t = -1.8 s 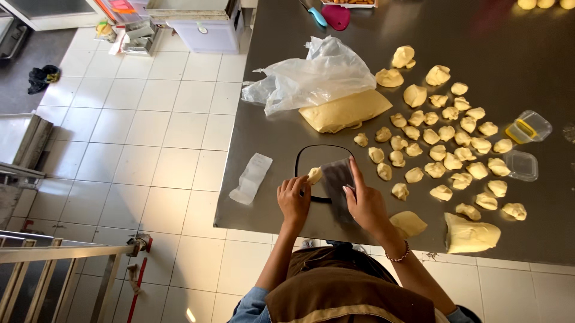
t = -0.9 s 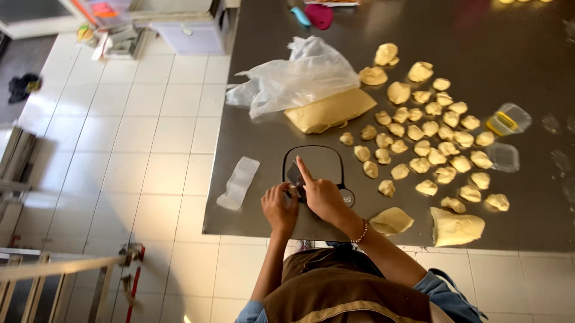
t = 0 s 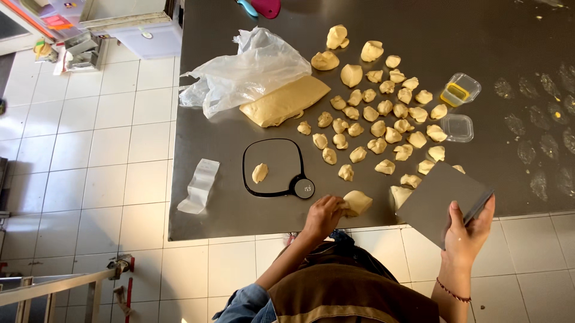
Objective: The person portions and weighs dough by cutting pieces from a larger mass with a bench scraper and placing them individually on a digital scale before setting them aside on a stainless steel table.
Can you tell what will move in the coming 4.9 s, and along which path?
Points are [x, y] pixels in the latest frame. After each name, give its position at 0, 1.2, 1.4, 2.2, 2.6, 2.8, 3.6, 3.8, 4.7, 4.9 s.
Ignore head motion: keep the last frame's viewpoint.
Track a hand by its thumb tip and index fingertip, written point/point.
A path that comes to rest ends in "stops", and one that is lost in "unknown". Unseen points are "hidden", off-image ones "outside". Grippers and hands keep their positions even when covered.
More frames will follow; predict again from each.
metal bench scraper: [442, 205] [449, 176] [412, 189] [334, 214] [362, 214] [376, 209] [439, 196] [449, 198] [499, 203] [484, 190]
wedge-shaped dough chunk: [357, 203] [344, 210] stops
small dough piece: [260, 173] [275, 158] [272, 161] [272, 161] [272, 166] [272, 164] [273, 164] [271, 156] [322, 95] [333, 82]
left hand: [340, 208]/[338, 198] [288, 166]/[267, 149] [323, 202]/[320, 194] [323, 215]/[322, 210] [275, 176]/[273, 172] [278, 174]/[266, 158] [277, 170]/[265, 153] [274, 156]/[269, 148] [327, 87]/[317, 76] [333, 92]/[329, 79]
right hand: [453, 203]/[483, 185] [459, 175]/[491, 157] [422, 185]/[449, 166] [343, 229]/[343, 199] [369, 212]/[386, 185] [382, 206]/[401, 181] [447, 195]/[486, 178] [458, 198]/[498, 179] [508, 205]/[554, 203] [491, 191]/[534, 183]

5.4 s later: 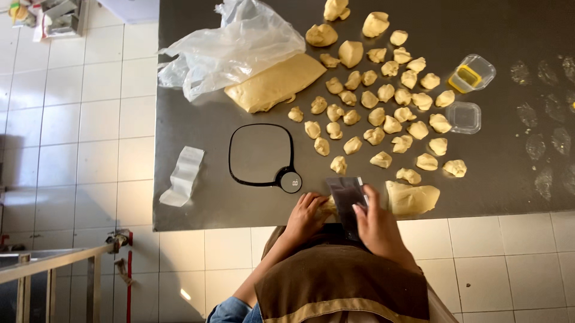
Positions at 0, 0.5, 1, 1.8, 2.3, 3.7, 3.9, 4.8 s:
metal bench scraper: [347, 199] [327, 188] [379, 192] [379, 203] [340, 208] [382, 203] [377, 205] [325, 190]
wedge-shaped dough chunk: [329, 205] [341, 203] [341, 203] [341, 207] [326, 207] [341, 207] stops
small dough piece: hidden [323, 207] [260, 151] stops
left hand: [330, 213]/[327, 196] [322, 217]/[321, 204] [279, 167]/[255, 155] [335, 202]/[331, 195] [330, 209]/[325, 194] [324, 217]/[325, 199] [333, 217]/[338, 201] [263, 156]/[256, 157]
right hand: [356, 207]/[365, 188] [335, 201]/[341, 177] [387, 189]/[404, 174] [386, 201]/[403, 183] [345, 218]/[360, 190] [389, 203]/[420, 182] [384, 204]/[413, 182] [332, 188]/[347, 158]

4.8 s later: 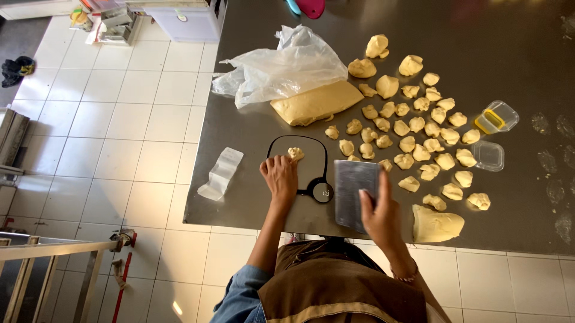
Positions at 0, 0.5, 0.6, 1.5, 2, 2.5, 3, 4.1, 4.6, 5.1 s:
metal bench scraper: [356, 193] [290, 163] [288, 163] [423, 226] [423, 225] [431, 219] [487, 238] [373, 194] [361, 196] [394, 207]
wedge-shaped dough chunk: [371, 213] [374, 212] [374, 212] [373, 222] [373, 219] [369, 220] [369, 220] [367, 210] [375, 209] [386, 208]
small dough piece: [295, 153] [280, 172] [280, 172] [287, 164] [287, 164] [287, 163] [336, 174] [389, 184] stops
left hand: [295, 161]/[289, 161] [283, 168]/[280, 165] [283, 169]/[280, 165] [359, 228]/[362, 218] [365, 232]/[360, 222] [293, 175]/[277, 157] [331, 162]/[341, 165] [363, 215]/[359, 200] [368, 227]/[363, 215] [355, 222]/[349, 205]
right hand: [363, 191]/[379, 166] [297, 170]/[290, 138] [297, 170]/[289, 138] [433, 220]/[458, 199] [432, 218]/[455, 197] [440, 213]/[464, 194] [500, 235]/[535, 222] [377, 211]/[386, 186] [371, 212]/[373, 185] [399, 211]/[416, 187]

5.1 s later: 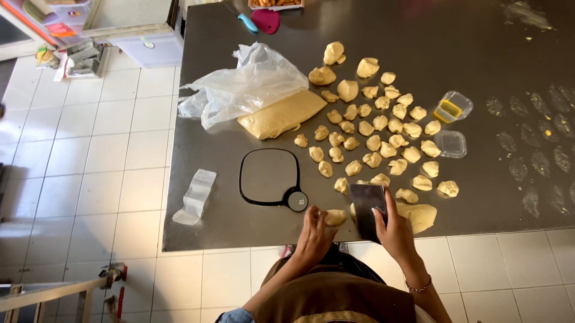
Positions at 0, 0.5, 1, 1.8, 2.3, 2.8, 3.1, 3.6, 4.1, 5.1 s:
metal bench scraper: [368, 208] [336, 214] [329, 211] [383, 212] [384, 215] [333, 217] [327, 222] [333, 232] [368, 222] [440, 212]
small dough lump: [335, 217] [325, 218] [320, 219] [337, 218] [337, 219] [322, 220] [315, 222] [319, 223] stops
left hand: [335, 227]/[327, 211] [329, 226]/[325, 213] [321, 224]/[318, 220] [330, 229]/[333, 213] [336, 225]/[332, 215] [325, 221]/[318, 210] [318, 227]/[312, 215] [315, 226]/[313, 220] [276, 187]/[265, 176] [269, 187]/[264, 173]
right hand: [374, 211]/[386, 186] [342, 225]/[348, 194] [335, 214]/[337, 184] [389, 208]/[414, 183] [390, 211]/[414, 187] [340, 232]/[346, 199] [334, 238]/[339, 203] [339, 227]/[354, 197] [376, 218]/[397, 194] [448, 212]/[481, 200]

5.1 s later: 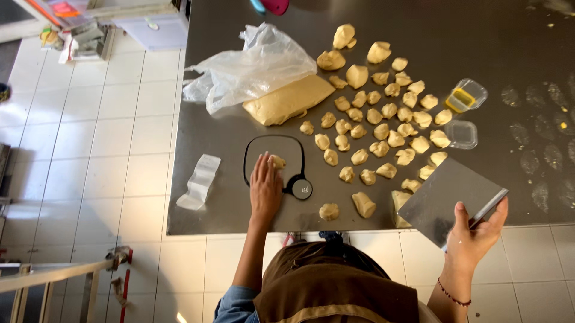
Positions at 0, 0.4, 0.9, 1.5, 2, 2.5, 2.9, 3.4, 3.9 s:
metal bench scraper: [451, 203] [473, 219] [510, 245] [521, 246] [513, 264] [466, 241] [353, 207] [325, 212] [342, 205]
small dough piece: [278, 162] [265, 146] [338, 50] hidden hidden [459, 165] stops
small dough lump: [329, 212] [329, 212] [329, 212] [329, 212] [329, 212] [329, 212] [318, 207] [317, 218] hidden
left hand: [275, 173]/[269, 159] [261, 135]/[270, 140] [348, 49]/[342, 50] [456, 146]/[447, 138] [465, 169]/[465, 153] [401, 192]/[401, 182] [311, 215]/[310, 203] [320, 225]/[318, 210] [297, 195]/[288, 182]
right hand: [459, 203]/[495, 192] [483, 220]/[524, 213] [519, 249]/[563, 259] [534, 249]/outside [529, 270]/[572, 281] [467, 245]/[511, 242] [355, 212]/[378, 181] [333, 229]/[336, 194] [346, 203]/[363, 170]

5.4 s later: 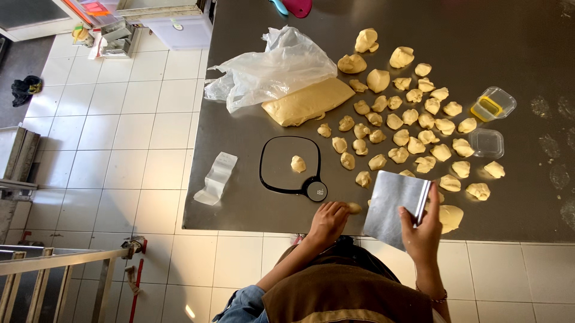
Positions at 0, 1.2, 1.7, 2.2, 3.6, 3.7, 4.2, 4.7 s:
metal bench scraper: [396, 209] [287, 159] [407, 200] [411, 206] [486, 236] [483, 236] [401, 216] [381, 210]
small dough piece: [298, 164] [282, 181] [293, 164] stops
left hand: [346, 216]/[347, 211] [287, 179]/[281, 174] [357, 214]/[359, 208] [358, 220]/[359, 213] [312, 176]/[306, 166] [335, 189]/[335, 182] [294, 180]/[294, 175] [319, 216]/[318, 210]
right hand: [403, 207]/[437, 183] [296, 168]/[293, 135] [412, 197]/[445, 179] [419, 202]/[448, 183] [496, 237]/[540, 229] [497, 237]/[540, 233] [410, 212]/[439, 193] [390, 207]/[413, 184]

